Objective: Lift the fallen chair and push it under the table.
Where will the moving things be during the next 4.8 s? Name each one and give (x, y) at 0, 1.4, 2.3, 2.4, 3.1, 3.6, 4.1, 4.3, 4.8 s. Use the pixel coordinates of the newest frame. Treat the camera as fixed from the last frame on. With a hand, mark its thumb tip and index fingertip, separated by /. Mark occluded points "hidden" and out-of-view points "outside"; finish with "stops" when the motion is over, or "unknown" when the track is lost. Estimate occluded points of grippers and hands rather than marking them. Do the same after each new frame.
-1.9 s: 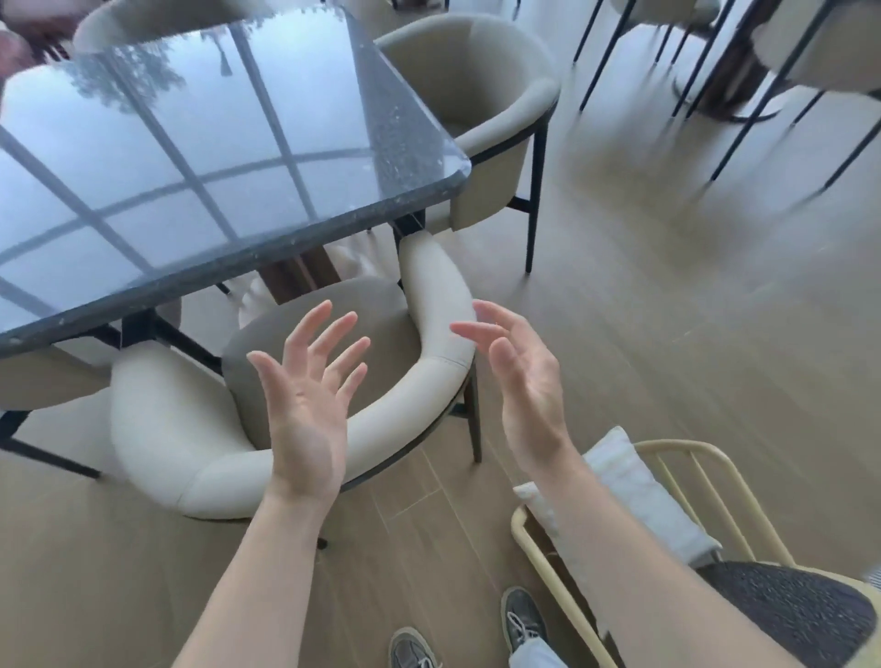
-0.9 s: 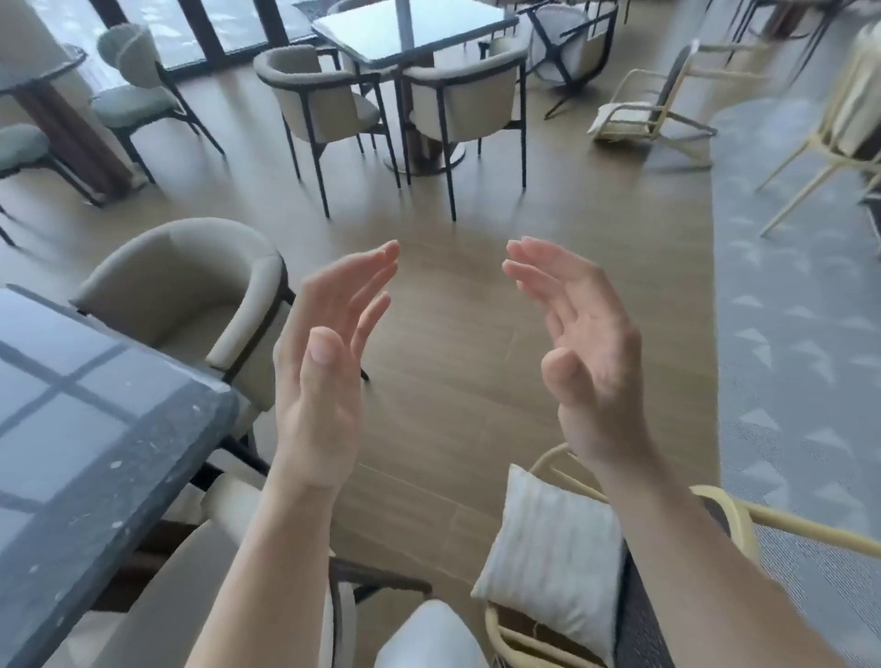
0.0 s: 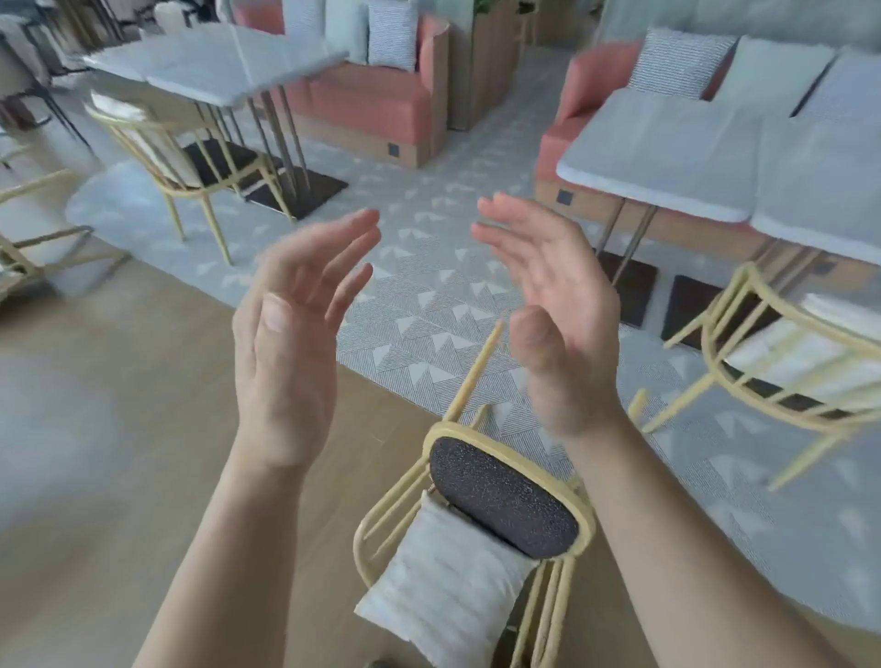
yellow wooden chair with striped cushion: (482, 516) (482, 516) (470, 533) (472, 531) (503, 472) (550, 386) (575, 344) (573, 343) (577, 333)
left hand: (280, 263)/(352, 219) (446, 451)/(471, 446) (438, 568)/(426, 520) (436, 561)/(424, 519) (455, 497)/(450, 472) (525, 369)/(514, 363) (555, 319)/(538, 322) (558, 315)/(545, 323) (578, 349)/(566, 339)
right hand: (519, 280)/(492, 212) (516, 514)/(537, 499) (478, 597)/(513, 587) (479, 593)/(512, 586) (516, 548)/(536, 534) (588, 403)/(587, 423) (612, 340)/(613, 362) (608, 335)/(607, 355) (584, 357)/(597, 357)

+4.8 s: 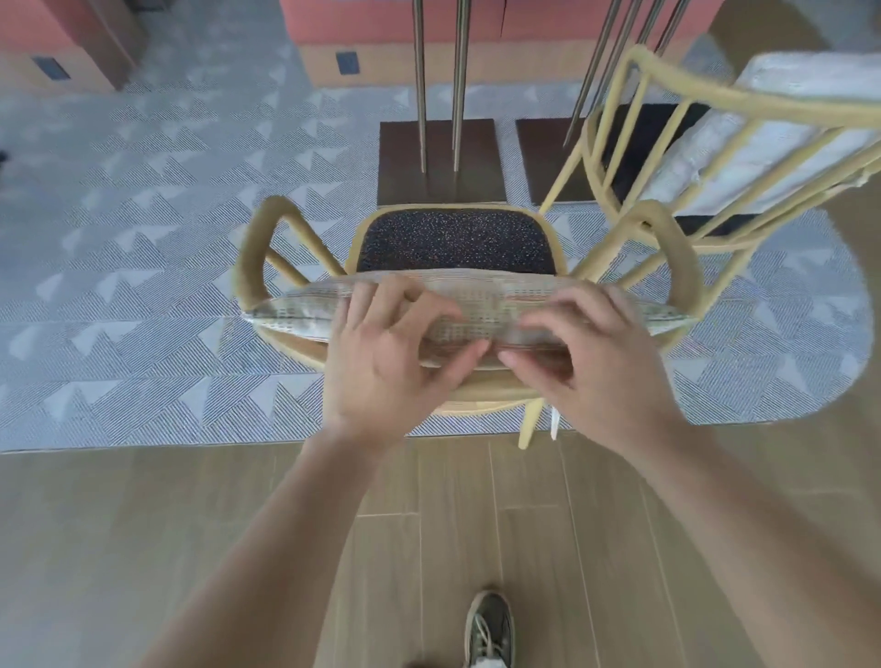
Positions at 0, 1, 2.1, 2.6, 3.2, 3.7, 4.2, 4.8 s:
yellow wooden chair with striped cushion: (461, 289) (465, 158) (461, 84) (411, 95) (448, 98) (478, 92) (475, 92) (476, 25)
left hand: (485, 341)/(449, 321) (455, 200)/(430, 190) (459, 143)/(440, 133) (393, 165)/(372, 144) (427, 163)/(406, 154) (463, 152)/(445, 144) (463, 147)/(441, 136) outside
right hand: (504, 351)/(523, 327) (490, 196)/(502, 192) (494, 124)/(504, 127) (438, 137)/(435, 143) (478, 141)/(477, 147) (507, 135)/(503, 137) (503, 129)/(506, 128) outside

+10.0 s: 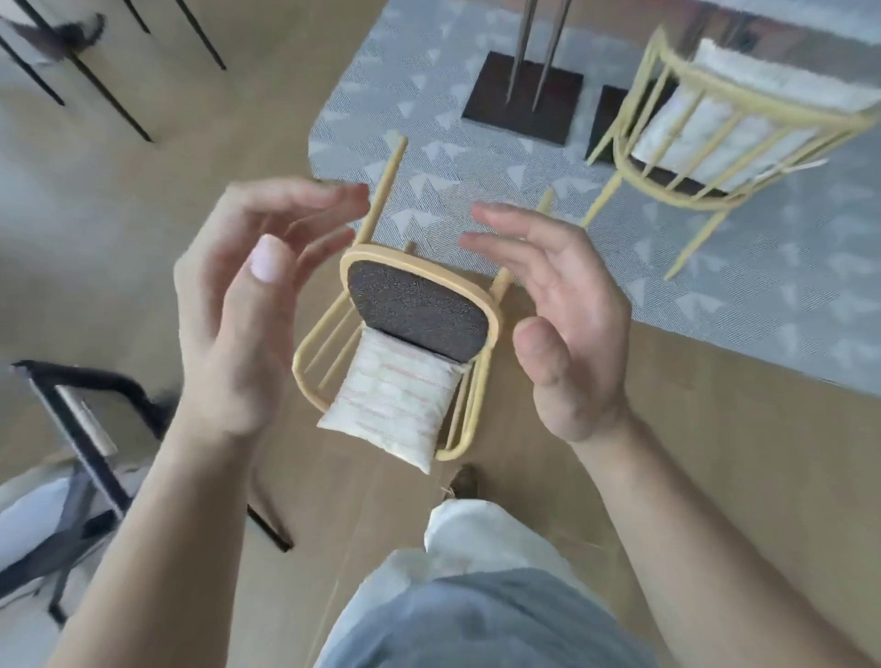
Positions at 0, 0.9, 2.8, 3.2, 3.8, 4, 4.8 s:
yellow wooden chair with striped cushion: (410, 344) (410, 344) (430, 280) (447, 227) (472, 149) stops
left hand: (284, 204)/(327, 186) (318, 265)/(344, 263) (383, 293)/(384, 282) unknown
right hand: (521, 287)/(488, 215) (390, 317)/(420, 305) (462, 311)/(469, 313) unknown

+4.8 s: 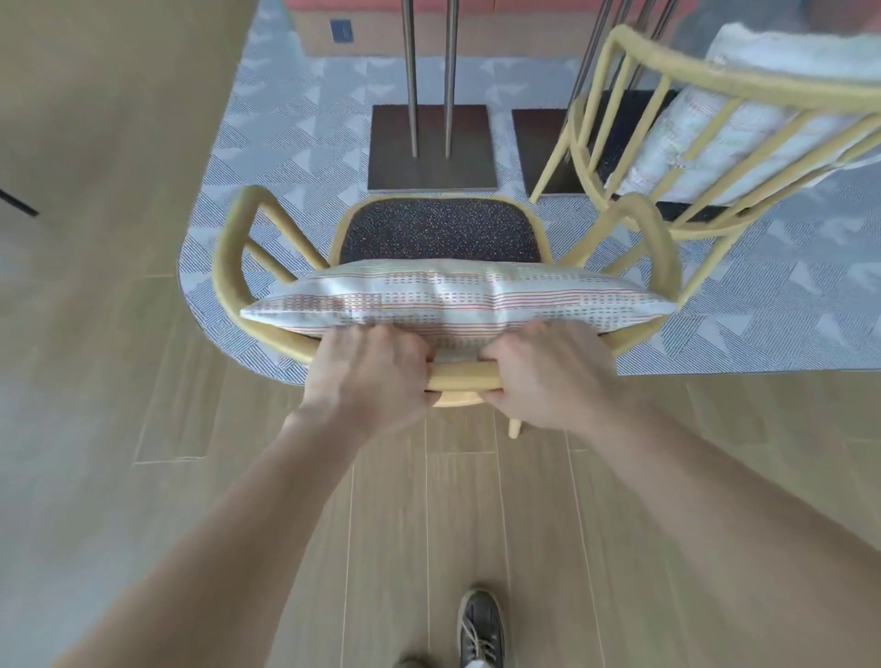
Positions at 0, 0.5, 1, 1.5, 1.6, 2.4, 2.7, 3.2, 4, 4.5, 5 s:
yellow wooden chair with striped cushion: (443, 296) (446, 184) (432, 97) (420, 79) (418, 81) (371, 100) (417, 103) (446, 100) (448, 81) outside outside
left hand: (436, 375)/(412, 361) (435, 222)/(410, 206) (426, 120)/(407, 118) (410, 117)/(398, 115) (411, 119)/(396, 115) (362, 156)/(349, 155) (410, 158)/(397, 157) (443, 148)/(428, 142) (444, 128)/(423, 116) outside unknown
right hand: (468, 377)/(486, 369) (469, 221)/(480, 216) (453, 117)/(459, 113) (434, 108)/(446, 106) (437, 110)/(445, 108) (404, 120)/(401, 132) (450, 131)/(446, 138) (474, 136)/(474, 133) (465, 126)/(470, 115) outside unknown

